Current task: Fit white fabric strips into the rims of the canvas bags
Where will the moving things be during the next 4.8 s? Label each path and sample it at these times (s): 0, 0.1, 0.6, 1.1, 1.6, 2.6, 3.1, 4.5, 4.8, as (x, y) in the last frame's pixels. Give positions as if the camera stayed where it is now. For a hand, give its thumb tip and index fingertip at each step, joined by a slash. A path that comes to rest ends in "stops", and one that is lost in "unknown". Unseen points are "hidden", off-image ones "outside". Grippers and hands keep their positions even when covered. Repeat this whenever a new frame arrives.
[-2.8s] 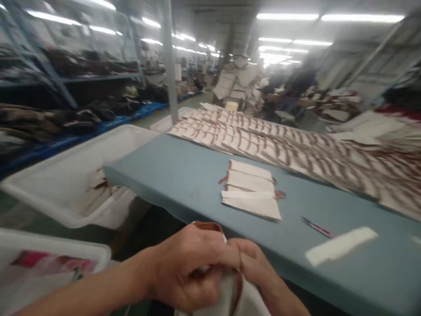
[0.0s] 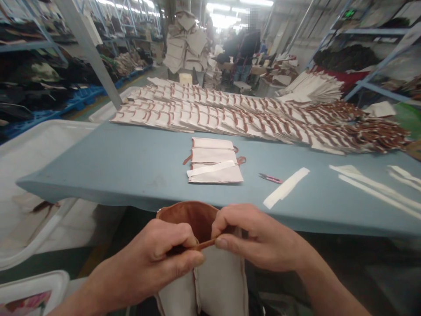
cream canvas bag with brown lining: (203, 274) (201, 268) (201, 253) (203, 260) (212, 259) (229, 269) (227, 279) (221, 268) (226, 263)
left hand: (195, 249)/(179, 267) (194, 236)/(183, 253) (180, 223)/(175, 233) (183, 217)/(173, 233) (191, 230)/(195, 220) (220, 233)/(222, 241) (217, 233)/(214, 250) (220, 231)/(203, 244) (219, 220)/(210, 241)
right hand: (214, 242)/(216, 249) (214, 241)/(215, 247) (217, 241)/(234, 241) (219, 244)/(233, 246) (224, 227)/(231, 240) (232, 238)/(240, 245) (228, 237)/(238, 245) (220, 219)/(229, 231) (219, 221)/(228, 224)

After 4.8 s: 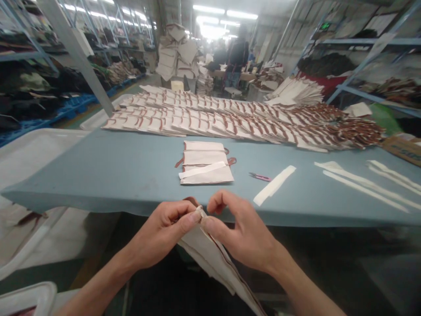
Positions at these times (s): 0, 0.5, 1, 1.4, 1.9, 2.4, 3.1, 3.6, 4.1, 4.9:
cream canvas bag with brown lining: (207, 252) (205, 245) (235, 241) (250, 229) (257, 225) (256, 226) (248, 233) (247, 234) (249, 234) (242, 234)
white fabric strip: (274, 184) (274, 184) (274, 184) (274, 184) (274, 184) (274, 184) (271, 185) (271, 185) (271, 185) (261, 191)
left hand: (201, 213)/(195, 234) (205, 221)/(201, 239) (234, 218)/(228, 232) (250, 208)/(246, 220) (259, 200)/(258, 198) (253, 202)/(252, 198) (252, 205)/(251, 202) (251, 203)/(248, 201) (251, 204)/(250, 203) (248, 206)/(253, 202)
right hand: (201, 214)/(210, 217) (210, 233)/(206, 230) (262, 203)/(264, 199) (263, 194)/(262, 199) (270, 193)/(265, 198) (262, 194)/(258, 199) (262, 199)/(260, 200) (259, 196)/(262, 202) (259, 198)/(262, 203) (285, 180)/(283, 186)

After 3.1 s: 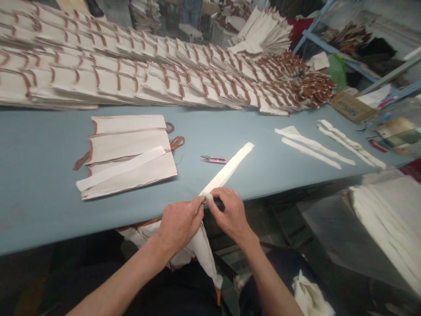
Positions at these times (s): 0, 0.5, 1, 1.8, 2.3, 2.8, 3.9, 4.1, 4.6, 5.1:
cream canvas bag with brown lining: (194, 248) (193, 249) (196, 249) (187, 251) (200, 230) (202, 227) outside outside outside outside
white fabric strip: (228, 169) (227, 169) (227, 169) (218, 177) (230, 159) hidden (150, 215) (168, 226) (127, 245) (123, 251)
left hand: (200, 207)/(202, 200) (199, 206)/(198, 200) (199, 207)/(199, 203) (196, 209)/(204, 198) (195, 205)/(205, 199) (196, 206)/(205, 199) outside/(154, 259) outside/(118, 243) (66, 297)/(109, 277) outside
right hand: (211, 199)/(209, 201) (208, 195)/(211, 203) (208, 198)/(212, 203) (239, 168)/(237, 173) (273, 117)/(276, 114) unknown

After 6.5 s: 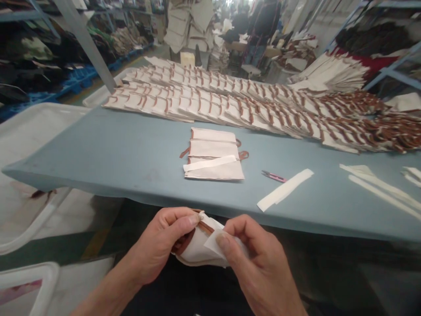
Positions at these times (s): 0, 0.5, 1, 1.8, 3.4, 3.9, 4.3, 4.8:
cream canvas bag with brown lining: (196, 248) (192, 236) (195, 234) (200, 240) (209, 253) (219, 275) (214, 272) (215, 273)
white fabric strip: (216, 242) (208, 225) (211, 224) (217, 227) (213, 236) (213, 257) (214, 254) (215, 252)
left hand: (201, 219)/(199, 240) (201, 213)/(188, 233) (202, 211)/(189, 231) (208, 221)/(206, 234) unknown
right hand: (216, 234)/(221, 250) (208, 217)/(212, 230) (208, 216)/(212, 226) (210, 222)/(212, 225) (215, 226)/(207, 225) (215, 243)/(227, 261) (220, 243)/(227, 260) (216, 240)/(221, 255)

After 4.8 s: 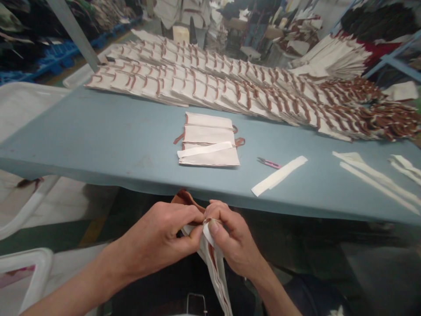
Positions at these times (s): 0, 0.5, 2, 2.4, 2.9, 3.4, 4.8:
cream canvas bag with brown lining: (208, 253) (209, 246) (188, 210) (198, 227) (187, 211) (197, 226) (199, 231)
white fabric strip: (208, 233) (210, 223) (210, 207) (206, 202) (205, 198) (200, 212) (211, 223)
left hand: (198, 226)/(202, 234) (205, 215)/(203, 227) (201, 216)/(208, 228) (200, 210)/(205, 223) (199, 208)/(203, 220) (190, 207)/(192, 224) (195, 213)/(197, 227)
right hand: (209, 222)/(214, 236) (211, 213)/(215, 228) (214, 214)/(209, 219) (210, 207)/(205, 213) (208, 206)/(202, 215) (208, 207)/(204, 221) (199, 217)/(211, 224)

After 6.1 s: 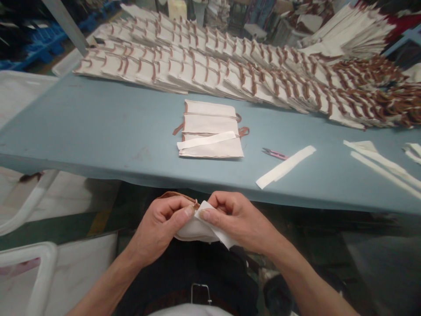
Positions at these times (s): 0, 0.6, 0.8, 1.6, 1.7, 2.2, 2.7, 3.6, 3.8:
cream canvas bag with brown lining: (194, 230) (193, 231) (193, 231) (191, 228) (191, 228) (192, 237) (181, 245) (172, 238) (174, 234)
white fabric strip: (216, 226) (212, 226) (213, 226) (211, 226) (211, 226) (210, 240) (201, 250) (208, 244) (208, 253)
left hand: (194, 209)/(193, 226) (193, 211)/(193, 226) (193, 211)/(192, 225) (189, 210)/(188, 224) (190, 209)/(188, 225) (193, 222)/(190, 232) (178, 233)/(179, 246) (172, 215)/(172, 225) (174, 216)/(173, 226)
right hand: (196, 213)/(211, 222) (196, 214)/(211, 223) (195, 214)/(210, 223) (192, 214)/(209, 221) (192, 214)/(209, 220) (188, 231)/(205, 230) (183, 234)/(201, 238) (212, 281)/(231, 287) (235, 271)/(240, 268)

